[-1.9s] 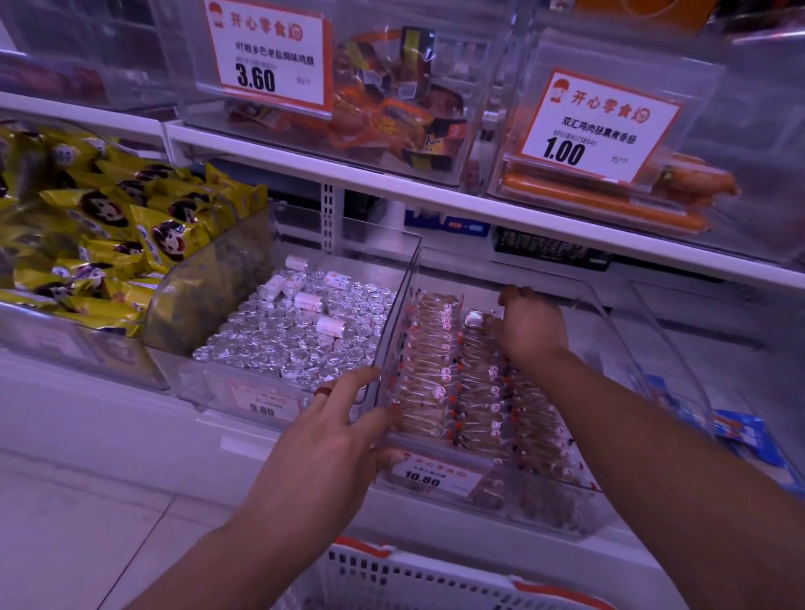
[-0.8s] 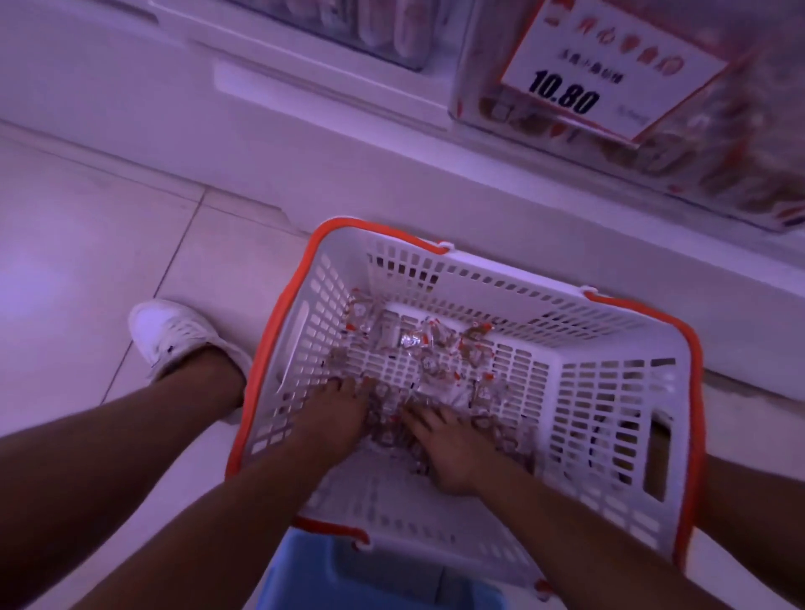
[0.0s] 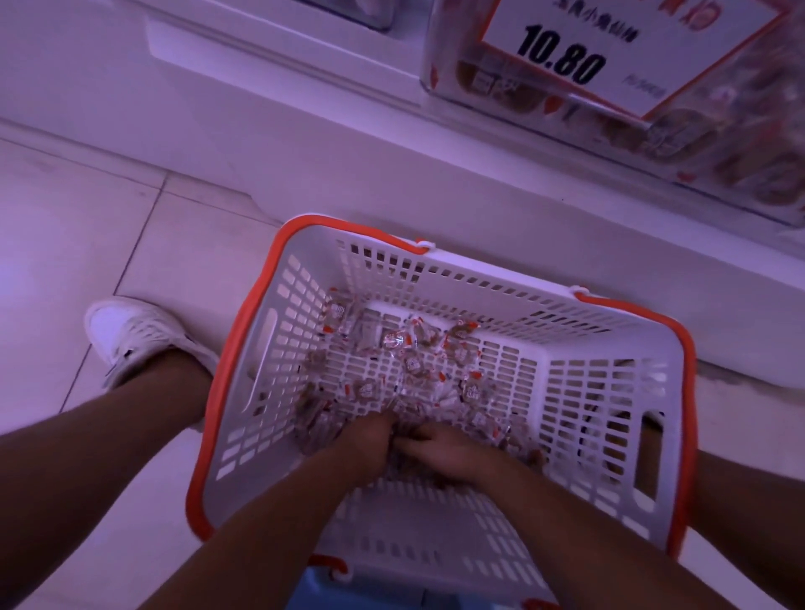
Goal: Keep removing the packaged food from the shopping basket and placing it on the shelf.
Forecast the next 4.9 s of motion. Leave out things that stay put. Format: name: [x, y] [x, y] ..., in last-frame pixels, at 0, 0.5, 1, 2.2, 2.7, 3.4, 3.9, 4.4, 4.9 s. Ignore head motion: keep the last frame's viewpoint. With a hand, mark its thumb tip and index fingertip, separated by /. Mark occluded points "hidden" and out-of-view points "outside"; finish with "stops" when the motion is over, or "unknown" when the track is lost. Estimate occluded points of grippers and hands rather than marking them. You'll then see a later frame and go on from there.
bunch of clear-wrapped brown snacks: [405, 447] [407, 444] [458, 301] [637, 124] [600, 152] [708, 169] [770, 101] hidden outside
left hand: [395, 443]/[396, 427] [380, 446]/[391, 426] [405, 311]/[417, 289] outside/[658, 16] unknown
right hand: [393, 448]/[399, 445] [413, 486]/[409, 466] [491, 319]/[472, 274] outside [743, 178]/[665, 93] outside/[676, 78] outside/[625, 89] unknown

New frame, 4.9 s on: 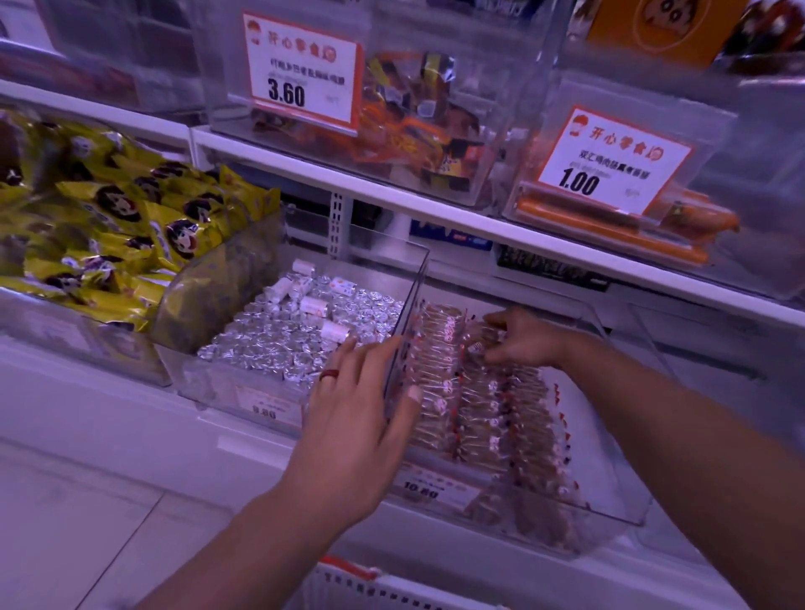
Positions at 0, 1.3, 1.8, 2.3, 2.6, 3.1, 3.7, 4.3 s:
left hand: [415, 386]/[405, 337] [414, 408]/[399, 335] [414, 413]/[399, 333] [411, 412]/[400, 335] [410, 412]/[399, 334] [410, 411]/[400, 332] [400, 437]/[404, 368] outside
right hand: [481, 358]/[483, 339] [485, 354]/[480, 302] [481, 362]/[476, 316] [480, 363]/[476, 317] [483, 356]/[475, 315] [480, 355]/[480, 315] [567, 386]/[543, 343] outside

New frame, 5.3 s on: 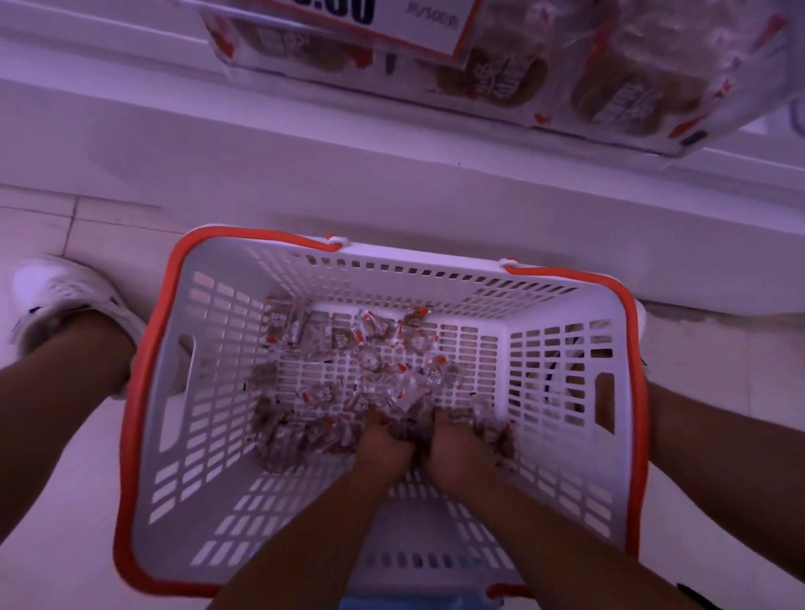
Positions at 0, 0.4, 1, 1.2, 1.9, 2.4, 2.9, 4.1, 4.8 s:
bunch of clear-wrapped brown snacks: [416, 430] [414, 428] [418, 300] [438, 302] [487, 235] [493, 176] [514, 211] [455, 178] [499, 187]
small bunch of clear-wrapped brown snacks: [410, 443] [406, 443] [368, 345] [385, 365] [445, 286] [360, 205] [352, 159] [376, 194] [442, 280]
left hand: [412, 442]/[399, 426] [429, 429]/[427, 428] [362, 253]/[420, 280] [418, 316]/[413, 307] [568, 317]/[553, 260] [475, 294]/[470, 197] [558, 293]/[479, 157] [364, 76]/[456, 121] [396, 105]/[557, 91]
right hand: [419, 443]/[434, 418] [409, 446]/[408, 417] [418, 321]/[416, 290] [414, 345]/[413, 295] [546, 151]/[466, 157] [545, 171]/[604, 30] [576, 227]/[600, 37] [474, 251]/[517, 45] [540, 224]/[439, 128]

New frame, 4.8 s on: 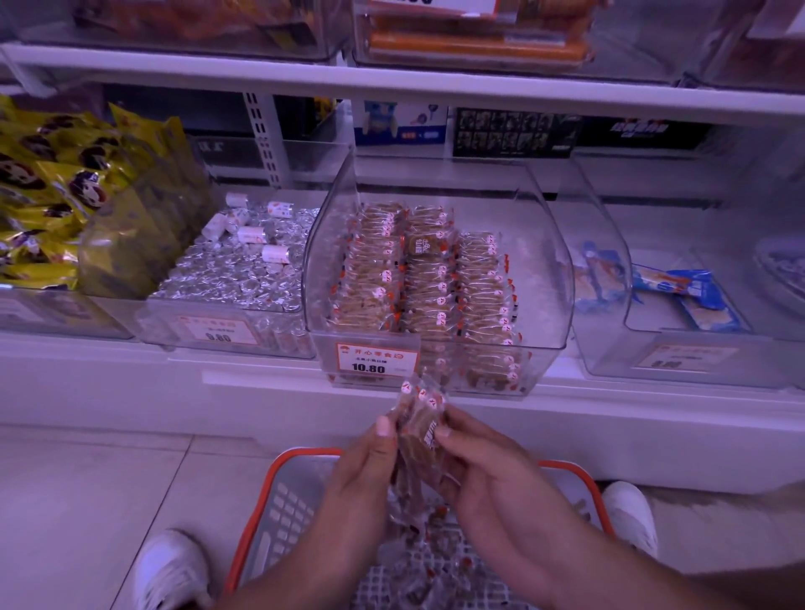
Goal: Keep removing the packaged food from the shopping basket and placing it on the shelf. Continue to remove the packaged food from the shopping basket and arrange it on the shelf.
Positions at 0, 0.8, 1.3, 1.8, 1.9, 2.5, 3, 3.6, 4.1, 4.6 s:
bunch of clear-wrapped brown snacks: [424, 428] [441, 407] [449, 384] [437, 239] [428, 252] stops
small bunch of clear-wrapped brown snacks: [406, 459] [397, 471] [420, 443] [305, 355] [305, 359] [302, 363] [314, 362] [339, 388] [394, 418] [408, 418]
left hand: [388, 418]/[428, 405] [410, 423]/[426, 388] [426, 446]/[418, 369] [288, 307]/[302, 279] [289, 303]/[304, 279] [293, 310]/[307, 285] [304, 309]/[318, 286] [334, 330]/[349, 315] [366, 380]/[386, 359] [361, 384]/[393, 367]
right hand: [430, 440]/[406, 410] [438, 403]/[441, 374] [431, 398]/[421, 386] [429, 264]/[432, 231] [429, 281]/[419, 233] [438, 260]/[439, 242] [437, 263]/[427, 226] [316, 444]/[325, 355] [385, 456]/[385, 394] [421, 400]/[401, 406]

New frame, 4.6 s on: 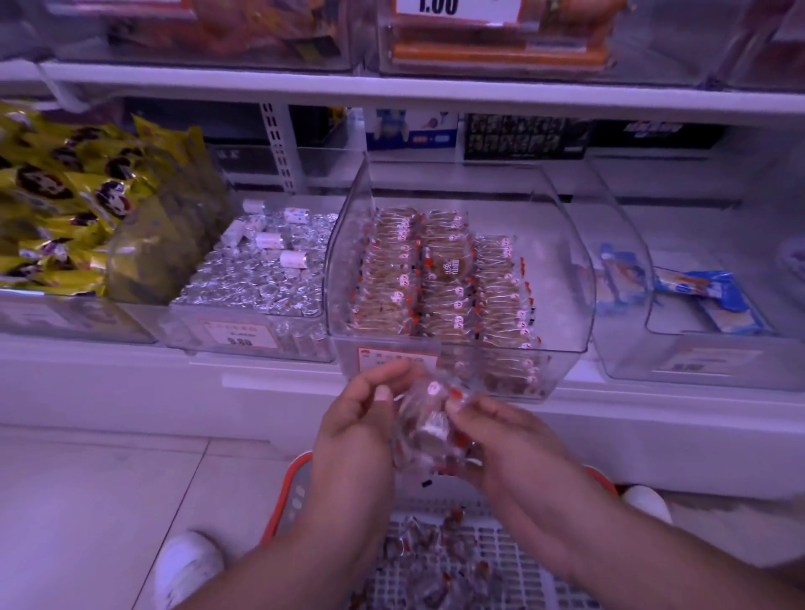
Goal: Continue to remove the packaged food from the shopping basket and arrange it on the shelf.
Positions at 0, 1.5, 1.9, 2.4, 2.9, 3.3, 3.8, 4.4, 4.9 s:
small bunch of clear-wrapped brown snacks: [430, 421] [414, 419] [443, 297] [444, 278] stops
left hand: [382, 387]/[415, 371] [391, 385]/[405, 363] [369, 305]/[372, 266] [339, 317]/[337, 268] [351, 403]/[370, 373] outside/[352, 594] outside/[378, 602] outside outside
right hand: [443, 404]/[423, 409] [406, 437]/[402, 392] [442, 307]/[446, 290] [452, 281]/[451, 250] [481, 324]/[455, 307] outside/[505, 561] outside/[467, 551] outside outside

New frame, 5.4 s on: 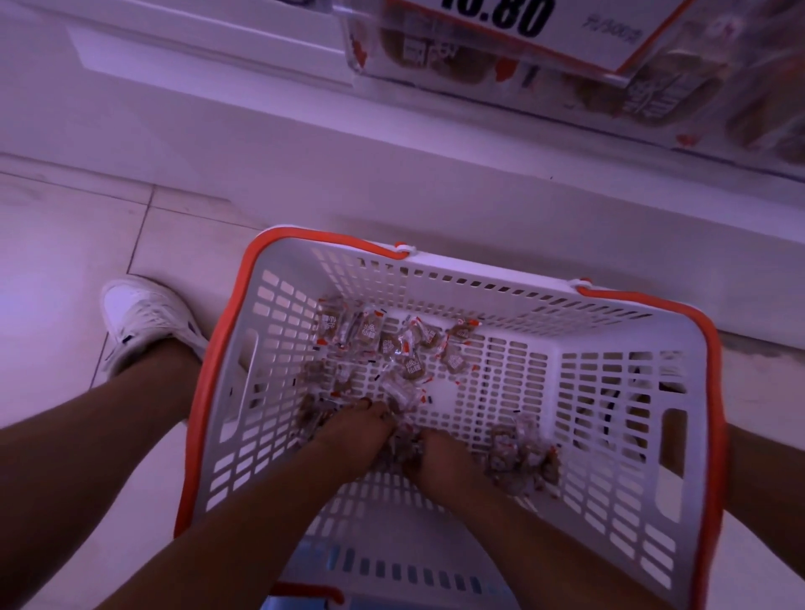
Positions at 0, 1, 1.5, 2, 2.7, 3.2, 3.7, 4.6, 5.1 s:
bunch of clear-wrapped brown snacks: [402, 447] [670, 452] [594, 308] [531, 339] [506, 278] [554, 260] [666, 389] outside outside
left hand: [379, 439]/[385, 419] [689, 478]/[720, 337] [583, 276]/[551, 158] [601, 201]/[547, 148] [556, 218]/[573, 155] outside/[660, 112] unknown
right hand: [400, 454]/[408, 443] outside/[650, 406] [692, 308]/[664, 300] [609, 393]/[552, 290] [685, 234]/[749, 219] [636, 258]/[602, 210] unknown

